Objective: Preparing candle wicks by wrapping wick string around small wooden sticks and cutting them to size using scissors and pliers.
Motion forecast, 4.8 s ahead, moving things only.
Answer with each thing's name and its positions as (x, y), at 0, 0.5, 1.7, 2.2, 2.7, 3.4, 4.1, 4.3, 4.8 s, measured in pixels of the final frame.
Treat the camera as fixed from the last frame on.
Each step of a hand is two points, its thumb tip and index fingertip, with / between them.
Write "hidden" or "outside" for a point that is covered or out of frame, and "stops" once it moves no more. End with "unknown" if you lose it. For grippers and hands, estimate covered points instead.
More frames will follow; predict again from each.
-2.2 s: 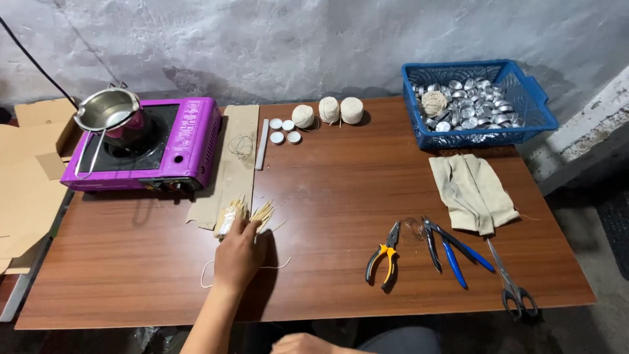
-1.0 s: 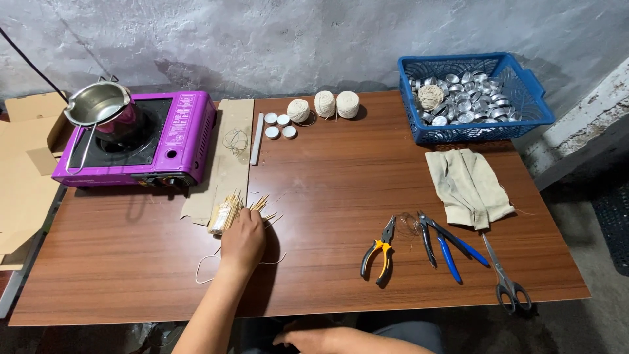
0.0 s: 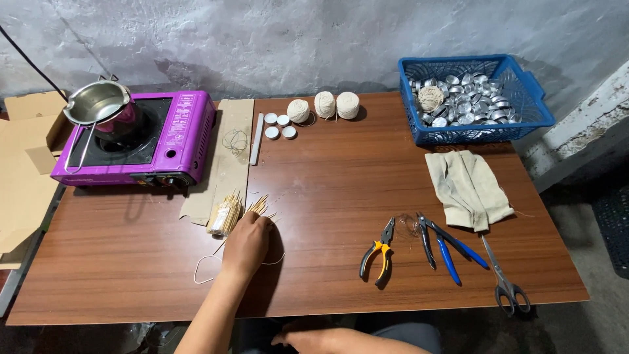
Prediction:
small bunch of wooden toothpicks: (267, 215) (274, 217) hidden (273, 259) (288, 214) (312, 200) (321, 198) (324, 199) (327, 204)
length of white wick string: (203, 258) (203, 258) (203, 258) (210, 256) (305, 216) (322, 211) (326, 200) (328, 200) (327, 206)
left hand: (263, 227)/(264, 227) (269, 224)/(265, 225) (290, 238)/(293, 235) (271, 261)/(276, 259) (302, 220)/(305, 224) (317, 201)/(325, 198) (316, 202)/(328, 202) (322, 205)/(332, 201) (326, 206)/(334, 207)

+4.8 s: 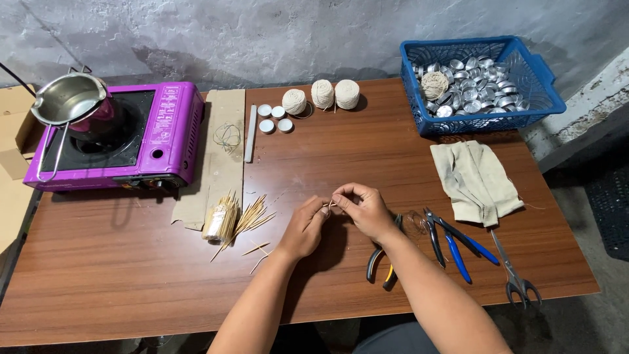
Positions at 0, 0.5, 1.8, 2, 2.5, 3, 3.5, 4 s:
right hand: (333, 196)/(333, 195) (332, 196)/(333, 195) (333, 197)/(330, 194) (335, 192)/(333, 190) (332, 198)/(330, 188) (330, 198)/(327, 190) (325, 200)/(325, 204) (327, 199)/(328, 205)

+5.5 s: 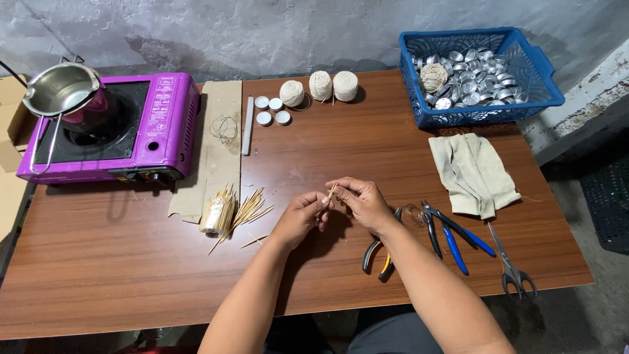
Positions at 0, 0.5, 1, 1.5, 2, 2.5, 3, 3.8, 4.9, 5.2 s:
right hand: (333, 186)/(326, 183) (334, 187)/(328, 189) (337, 184)/(331, 186) (334, 185)/(328, 185) (331, 192)/(333, 164) (330, 190)/(327, 187) stops

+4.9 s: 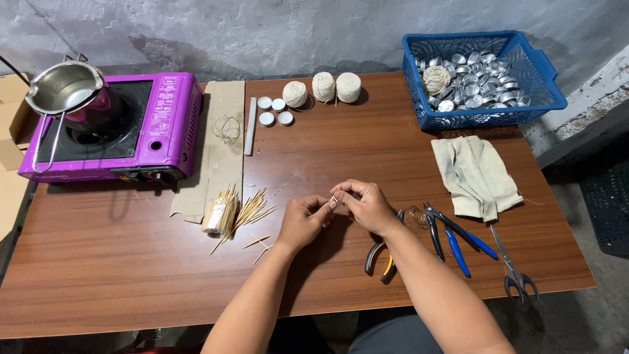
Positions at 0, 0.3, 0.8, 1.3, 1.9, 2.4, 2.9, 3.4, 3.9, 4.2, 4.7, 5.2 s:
small bunch of wooden toothpicks: (333, 200) (333, 198) (334, 194) (336, 195) (332, 192) (337, 196) (344, 203) (344, 206) (342, 203) (343, 201) (347, 207) (347, 207)
length of white wick string: (333, 202) (332, 200) (333, 200) (335, 201) (330, 199) (336, 202) (342, 208) (343, 208) (341, 205) (341, 205) (344, 212) (344, 212)
coil of thin copper wire: (417, 216) (417, 216) (417, 216) (418, 221) (374, 189) (364, 204) (361, 214) (358, 216) (356, 216) (358, 216) (364, 222) (363, 222)
left hand: (334, 203)/(336, 204) (332, 200)/(336, 202) (333, 203)/(335, 210) (333, 204)/(337, 207) (331, 201)/(334, 204) (335, 203)/(337, 208) (340, 211)/(342, 214) (341, 212)/(342, 216) (340, 208)/(340, 214) (341, 208)/(342, 213) (344, 213)/(343, 217) (343, 213)/(342, 218)
right hand: (334, 191)/(331, 194) (334, 190)/(331, 191) (430, 227)/(424, 206) (431, 227)/(416, 213) (369, 168)/(367, 164) (361, 182)/(349, 177) (354, 194)/(345, 193) (352, 204)/(345, 203) (347, 201)/(342, 191) (347, 200)/(344, 195) (345, 208)/(345, 202) (346, 208)/(345, 205)

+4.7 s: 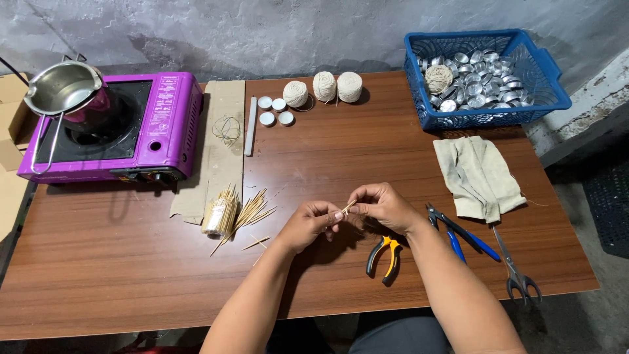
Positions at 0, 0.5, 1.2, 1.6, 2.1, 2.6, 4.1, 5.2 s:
black-handled scissors: hidden hidden hidden hidden hidden hidden (541, 273) (372, 248)
right hand: (345, 209)/(345, 203) (346, 209)/(345, 206) (346, 211)/(344, 211) (347, 208)/(343, 204) (360, 195)/(351, 184) (441, 201)/(442, 183) (540, 293)/(525, 265) (378, 262)/(358, 263)

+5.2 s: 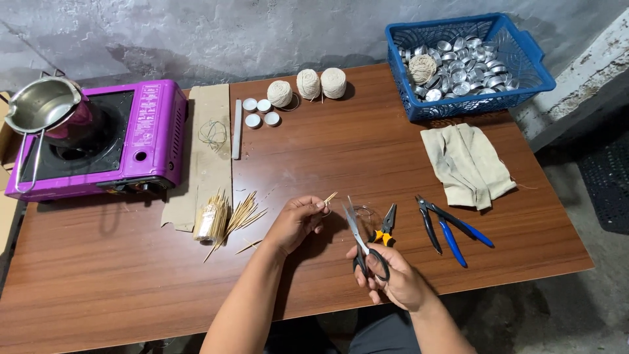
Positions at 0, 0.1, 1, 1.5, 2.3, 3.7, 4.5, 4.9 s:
black-handled scissors: (361, 243) (358, 243) (353, 240) (411, 214) (465, 205) (362, 249) (353, 245) (360, 244)
right hand: (368, 256)/(349, 258) (365, 255)/(347, 258) (353, 250)/(343, 253) (404, 235)/(406, 219) (472, 218)/(470, 214) (378, 262)/(352, 263) (365, 254)/(344, 254) (366, 256)/(350, 251)

